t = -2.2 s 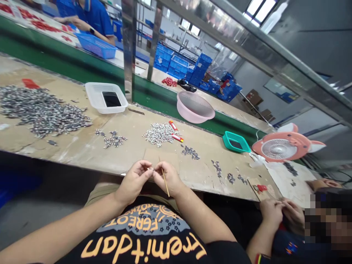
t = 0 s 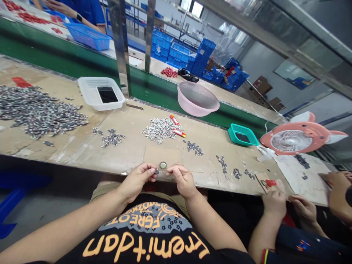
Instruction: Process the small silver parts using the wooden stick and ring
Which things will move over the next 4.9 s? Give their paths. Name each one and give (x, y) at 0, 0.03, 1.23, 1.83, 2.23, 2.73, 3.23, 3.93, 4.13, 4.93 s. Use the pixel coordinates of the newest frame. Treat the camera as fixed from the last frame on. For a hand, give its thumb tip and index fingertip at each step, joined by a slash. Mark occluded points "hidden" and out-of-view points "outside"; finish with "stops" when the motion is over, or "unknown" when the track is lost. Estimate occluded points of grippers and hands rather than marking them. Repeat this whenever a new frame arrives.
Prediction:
thin wooden stick: (186, 172) (185, 173) (181, 177) (179, 177) (176, 171) (181, 176) (179, 174) (172, 153) (165, 149) (167, 169)
small grey metal part: (156, 175) (156, 175) (156, 175) (156, 173) (156, 173) (155, 174) (156, 175) (156, 173) (155, 173) (153, 168)
right hand: (174, 169)/(167, 171) (174, 170)/(167, 172) (169, 173)/(164, 177) (168, 175)/(162, 176) (169, 167)/(165, 170) (168, 173)/(162, 176) (167, 172)/(161, 175) (166, 144)/(164, 144) (163, 142)/(161, 142) (163, 171)/(160, 173)

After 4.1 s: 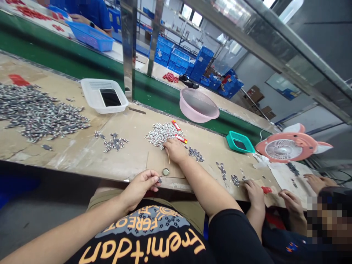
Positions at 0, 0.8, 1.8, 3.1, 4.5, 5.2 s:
thin wooden stick: (168, 155) (172, 177) (181, 190) (185, 204) (181, 199) (198, 166)
small grey metal part: (159, 180) (157, 175) (160, 183) (168, 187) (163, 184) hidden
left hand: (160, 178)/(158, 179) (156, 174)/(156, 173) (157, 180)/(158, 182) (166, 188)/(166, 185) (162, 181)/(159, 175) (138, 152)/(139, 148)
right hand: (166, 148)/(164, 147) (167, 178)/(165, 181) (163, 186)/(165, 185) (169, 192)/(172, 191) (167, 189)/(168, 184) (198, 159)/(197, 159)

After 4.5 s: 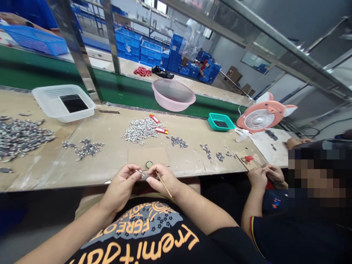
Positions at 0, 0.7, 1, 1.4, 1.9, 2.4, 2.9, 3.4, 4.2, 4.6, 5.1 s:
thin wooden stick: (164, 185) (182, 152) (177, 158) (161, 187) (164, 168) (169, 164) (169, 168) (169, 169) (165, 166) (159, 156) (147, 150)
small grey metal part: hidden hidden hidden (151, 168) (141, 171) (144, 168) (145, 168) (143, 168) (143, 169) (128, 162) (124, 162)
left hand: (141, 173)/(139, 168) (111, 151)/(113, 147) (146, 165)/(147, 160) (150, 169)/(149, 167) (140, 168)/(139, 169) (143, 165)/(144, 167) (144, 166)/(144, 168) (143, 166)/(142, 168) (142, 167)/(142, 169) (126, 160)/(127, 161) (121, 160)/(122, 161)
right hand: (149, 179)/(149, 175) (181, 146)/(181, 146) (173, 147)/(172, 147) (152, 172)/(150, 171) (156, 166)/(154, 169) (160, 162)/(155, 166) (155, 167)/(151, 172) (156, 167)/(153, 171) (152, 166)/(148, 171) (150, 147)/(147, 146) (144, 144)/(145, 144)

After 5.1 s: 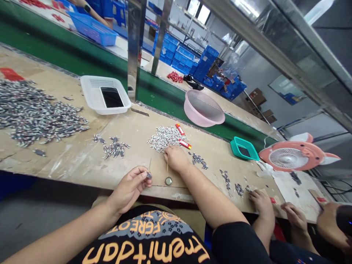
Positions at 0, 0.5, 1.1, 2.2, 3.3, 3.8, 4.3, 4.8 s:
thin wooden stick: (168, 163) (174, 182) (170, 182) (169, 184) (198, 173) (194, 168) (193, 168) (189, 206)
left hand: (147, 173)/(147, 175) (149, 174)/(149, 173) (152, 180)/(152, 176) (153, 179)/(153, 175) unknown
right hand: (166, 155)/(166, 154) (165, 169)/(161, 169) (159, 179)/(157, 179) (156, 179)/(158, 179) (196, 166)/(196, 165) (193, 163)/(194, 161) (194, 165)/(193, 163) (184, 188)/(180, 186)

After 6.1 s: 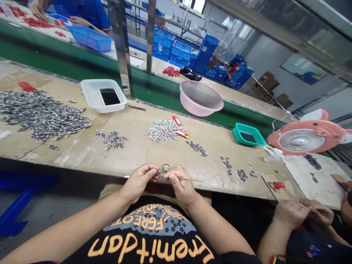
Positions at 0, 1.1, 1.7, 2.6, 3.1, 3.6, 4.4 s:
thin wooden stick: (184, 179) (182, 182) (186, 178) (177, 149) (175, 147) (171, 148) (163, 180)
small grey metal part: (158, 175) (158, 174) (157, 173) (154, 168) (155, 170) (154, 171) (153, 164)
left hand: (158, 170)/(159, 170) (158, 170)/(158, 172) (157, 169)/(157, 170) (153, 165)/(154, 167) (154, 167)/(154, 168) (154, 167)/(154, 168) (151, 164)/(153, 162)
right hand: (171, 175)/(164, 178) (169, 178)/(163, 180) (172, 173)/(167, 176) (176, 140)/(176, 139) (171, 140)/(170, 140) (168, 139)/(168, 140) (156, 167)/(154, 169)

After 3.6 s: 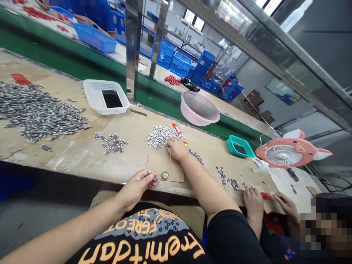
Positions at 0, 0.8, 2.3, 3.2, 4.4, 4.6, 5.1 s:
thin wooden stick: (171, 155) (165, 189) (171, 186) (184, 180) (172, 198) (177, 176) (184, 179)
small grey metal part: (156, 179) (155, 171) (156, 177) (143, 162) hidden hidden hidden
left hand: (156, 175)/(156, 176) (154, 172)/(155, 170) (156, 179)/(155, 170) (144, 163)/(142, 159) (162, 177)/(160, 175) (158, 178)/(157, 176) (159, 179)/(160, 179)
right hand: (168, 147)/(168, 147) (159, 175)/(156, 177) (160, 177)/(160, 176) (176, 168)/(177, 165) (166, 180)/(162, 180) (175, 178)/(169, 173) (175, 177)/(170, 178)

